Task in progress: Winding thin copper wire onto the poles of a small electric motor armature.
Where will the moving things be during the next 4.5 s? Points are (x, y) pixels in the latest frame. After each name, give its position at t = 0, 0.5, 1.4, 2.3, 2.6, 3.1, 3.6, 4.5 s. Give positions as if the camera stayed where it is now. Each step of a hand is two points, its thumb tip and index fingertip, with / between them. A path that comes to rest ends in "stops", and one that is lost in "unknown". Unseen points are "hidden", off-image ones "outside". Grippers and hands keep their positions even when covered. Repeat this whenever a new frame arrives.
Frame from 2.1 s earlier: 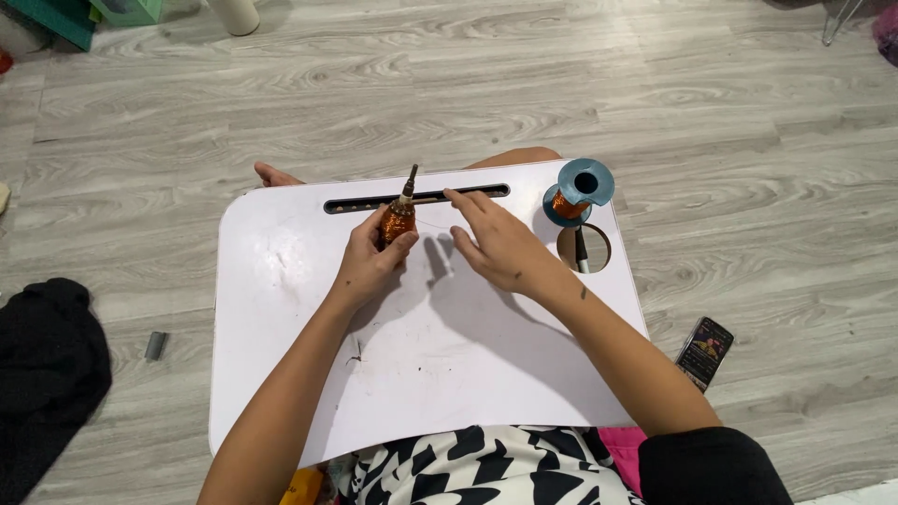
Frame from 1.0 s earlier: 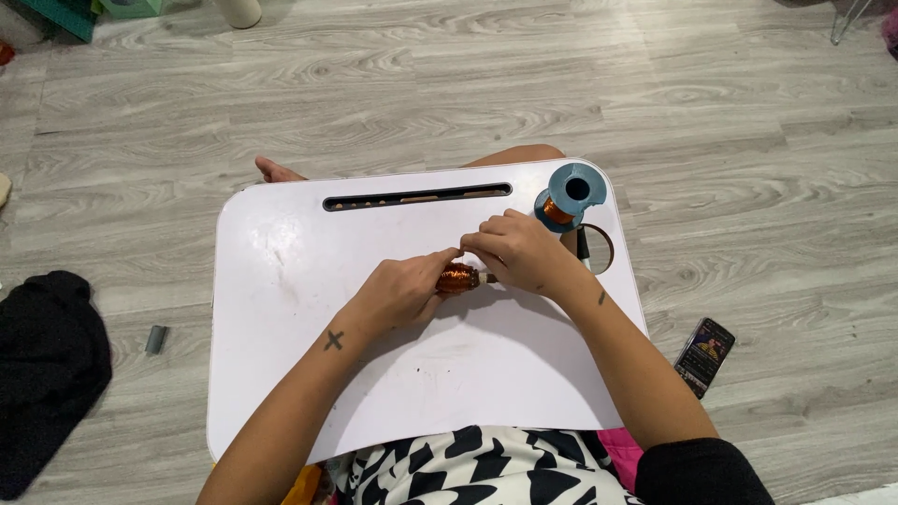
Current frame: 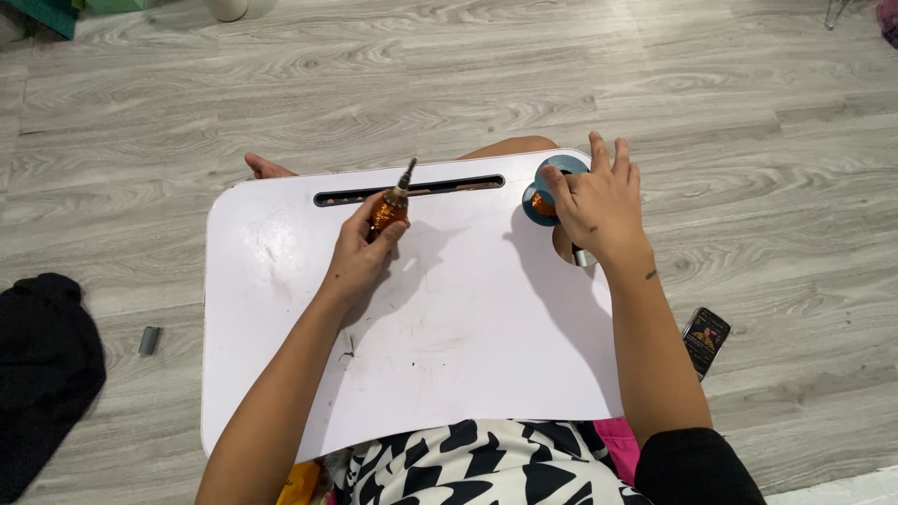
copper-wound motor armature: (390, 209) (167, 173) (412, 237) (416, 252) (442, 285) (403, 248) (431, 274) (426, 264)
blue spool of copper wire: (551, 191) (569, 189) stops
left hand: (406, 225)/(403, 198) (190, 168)/(187, 176) (429, 250)/(428, 229) (418, 272)/(408, 231) (427, 296)/(423, 276) (406, 264)/(387, 244) (413, 282)/(413, 268) (413, 275)/(417, 257)
right hand: (544, 165)/(554, 198) (568, 154)/(579, 200) (440, 256)/(436, 205) (433, 268)/(433, 267) (450, 248)/(447, 251) (435, 269)/(433, 266) (450, 242)/(444, 249) (439, 281)/(441, 285)

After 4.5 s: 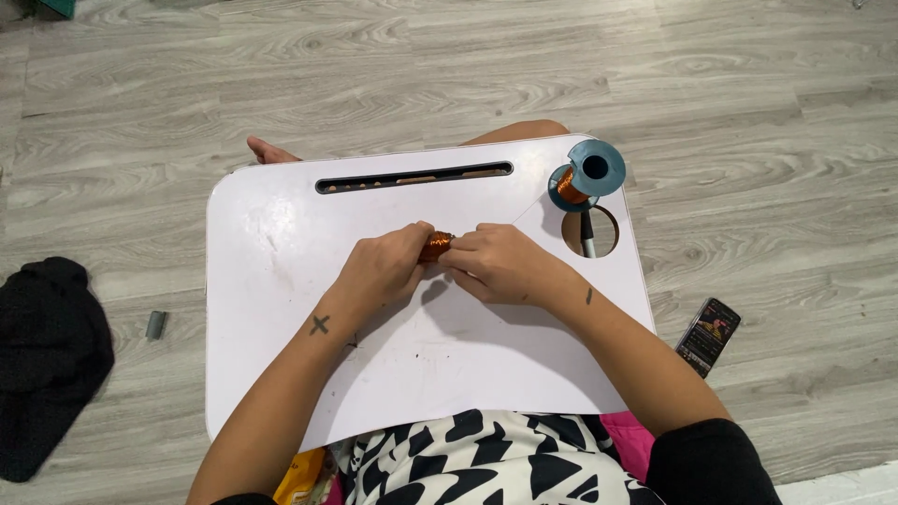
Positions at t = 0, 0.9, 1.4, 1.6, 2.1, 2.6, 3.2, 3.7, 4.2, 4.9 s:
copper-wound motor armature: (436, 247) (443, 259) (414, 228) (436, 254) (450, 271) (408, 220) (373, 198) (294, 153) (340, 180) (409, 221)
blue spool of copper wire: (585, 177) (585, 177) (585, 177) (585, 177) (585, 177) (585, 177) (530, 202) (557, 184) (598, 173) (601, 172)
left hand: (423, 258)/(428, 239) (452, 276)/(449, 230) (425, 248)/(423, 214) (436, 274)/(441, 237) (457, 290)/(463, 246) (426, 235)/(418, 208) (397, 211)/(391, 191) (313, 154)/(306, 159) (31, 161)/(41, 165) (430, 226)/(426, 209)
right hand: (450, 264)/(452, 268) (466, 216)/(459, 217) (445, 248)/(445, 248) (455, 231)/(445, 231) (471, 220)/(459, 223) (445, 245)/(442, 245) (520, 170)/(539, 205) (537, 156)/(564, 194) (588, 147)/(610, 193) (442, 235)/(420, 188)

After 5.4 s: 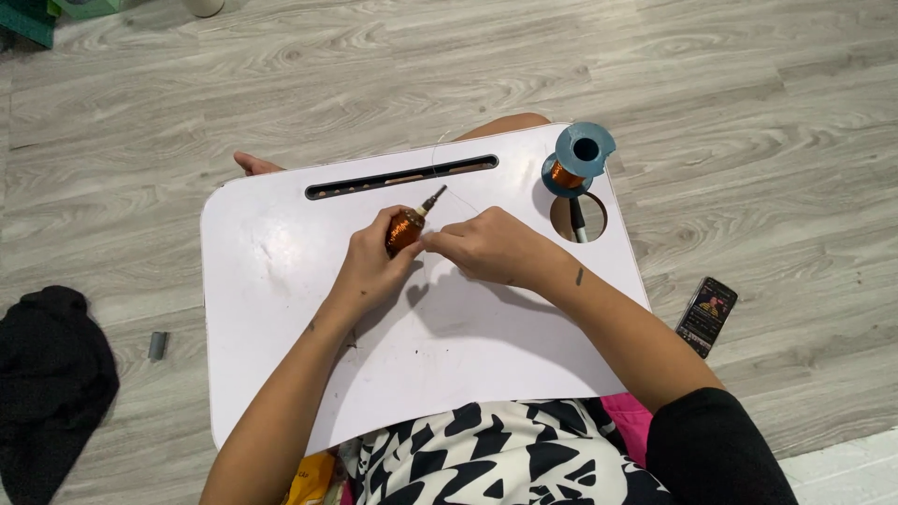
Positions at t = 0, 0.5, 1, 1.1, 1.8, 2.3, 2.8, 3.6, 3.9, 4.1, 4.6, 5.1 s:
copper-wound motor armature: (406, 229) (444, 273) (395, 228) (407, 237) (430, 259) (396, 239) (427, 266) (393, 241) (409, 248) (412, 253) (430, 268) (428, 274)
left hand: (421, 247)/(410, 213) (450, 275)/(428, 267) (392, 239)/(383, 217) (397, 245)/(393, 226) (428, 262)/(414, 255) (389, 250)/(386, 226) (423, 269)/(417, 253) (385, 249)/(378, 231) (396, 264)/(397, 234) (401, 267)/(404, 236) (415, 280)/(419, 254) (430, 280)/(425, 254)
right hand: (439, 239)/(429, 240) (453, 222)/(441, 223) (433, 259)/(430, 259) (428, 257)/(431, 257) (451, 245)/(431, 242) (420, 272)/(423, 274) (433, 228)/(425, 232) (432, 268)/(427, 263) (429, 264)/(432, 264) (428, 254)/(428, 253) (431, 245)/(427, 245) (439, 241)/(429, 247)

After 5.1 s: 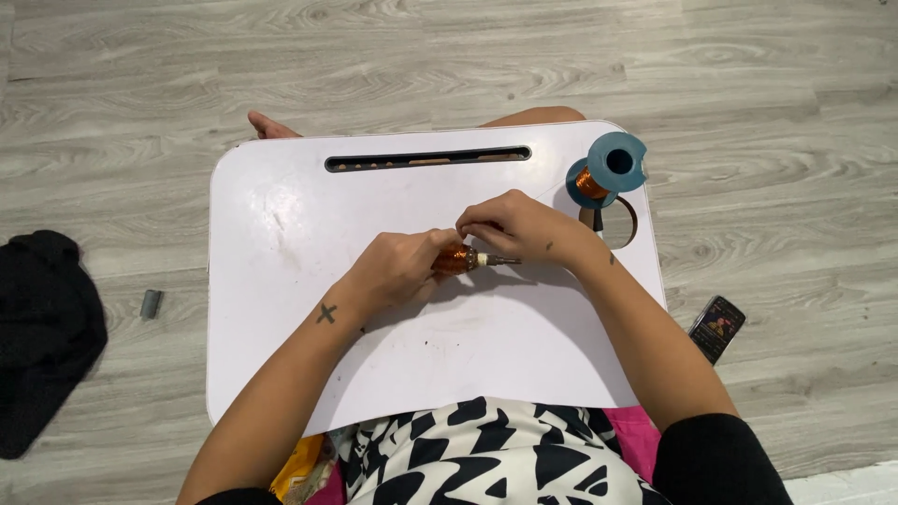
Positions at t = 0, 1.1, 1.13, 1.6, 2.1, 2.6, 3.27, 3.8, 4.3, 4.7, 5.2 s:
copper-wound motor armature: (455, 260) (431, 231) (434, 233) (453, 245) (456, 245) (408, 199) (322, 150) (89, 139) (416, 198) (411, 189) (467, 256)
blue spool of copper wire: (605, 171) (605, 171) (605, 171) (605, 171) (605, 171) (546, 191) (558, 174) (596, 146) (621, 152) stops
left hand: (454, 266)/(455, 238) (436, 255)/(436, 212) (439, 257)/(438, 211) (450, 260)/(444, 225) (458, 254)/(457, 227) (433, 210)/(420, 183) (334, 142)/(344, 158) (109, 121)/(115, 125) (436, 208)/(433, 191) (432, 214)/(424, 180) (431, 260)/(455, 232)
right hand: (469, 227)/(457, 231) (453, 229)/(449, 227) (454, 228)/(449, 226) (462, 218)/(455, 220) (481, 200)/(473, 199) (539, 144)/(558, 165) (545, 147)/(566, 195) (592, 112)/(607, 167) (463, 213)/(457, 166) (459, 225)/(444, 218) (483, 210)/(473, 211)

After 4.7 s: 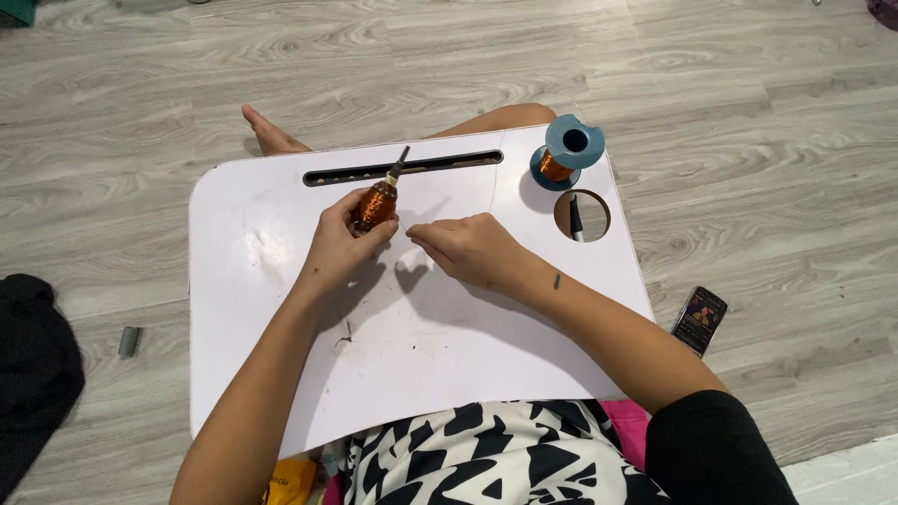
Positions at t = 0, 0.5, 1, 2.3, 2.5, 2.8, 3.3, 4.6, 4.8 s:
copper-wound motor armature: (376, 205) (437, 264) (373, 206) (409, 242) (389, 212) (403, 224) (418, 251) (408, 238) (376, 212)
blue spool of copper wire: (565, 153) (565, 153) (565, 153) (565, 153) (565, 153) (565, 153) (565, 153) (502, 195) (498, 191)
left hand: (397, 226)/(389, 196) (402, 271)/(423, 243) (371, 225)/(355, 202) (403, 249)/(398, 211) (404, 233)/(389, 193) (403, 246)/(398, 205) (422, 263)/(414, 225) (432, 250)/(419, 213) (398, 215)/(391, 191)
right hand: (425, 235)/(410, 229) (445, 218)/(435, 220) (426, 258)/(417, 257) (436, 226)/(430, 227) (425, 231)/(423, 234) (423, 240)/(418, 238) (424, 237)/(422, 238) (493, 143)/(510, 180) (485, 156)/(503, 186)

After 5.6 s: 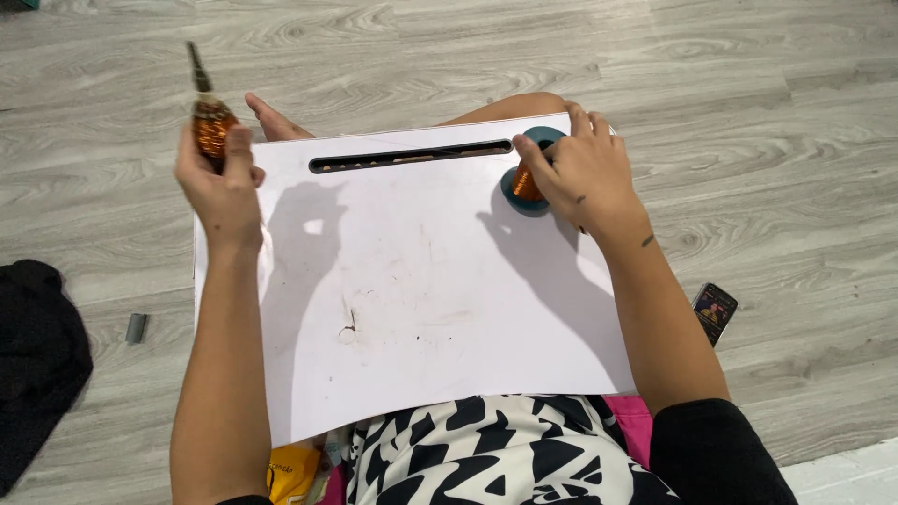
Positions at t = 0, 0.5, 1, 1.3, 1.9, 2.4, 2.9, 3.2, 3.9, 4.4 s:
copper-wound motor armature: (213, 129) (5, 190) (157, 131) (252, 147) (392, 190) (392, 197) (441, 241) (461, 251) (422, 210) (451, 240)
blue spool of copper wire: (533, 171) (576, 146) (574, 141) (585, 142) stops
left hand: (238, 118)/(234, 121) (3, 162)/(21, 161) (190, 121)/(180, 123) (291, 150)/(272, 129) (419, 205)/(415, 178) (409, 216)/(403, 177) (429, 260)/(435, 223) (451, 256)/(457, 224) (417, 226)/(420, 180) (452, 256)/(446, 208)
right hand: (519, 138)/(548, 181) (556, 124)/(591, 161) (563, 138)/(593, 144) (529, 155)/(552, 146) (434, 217)/(420, 214) (439, 231)/(438, 232) (453, 216)/(453, 219) (469, 188)/(465, 190) (446, 218)/(434, 219) (466, 204)/(449, 203)

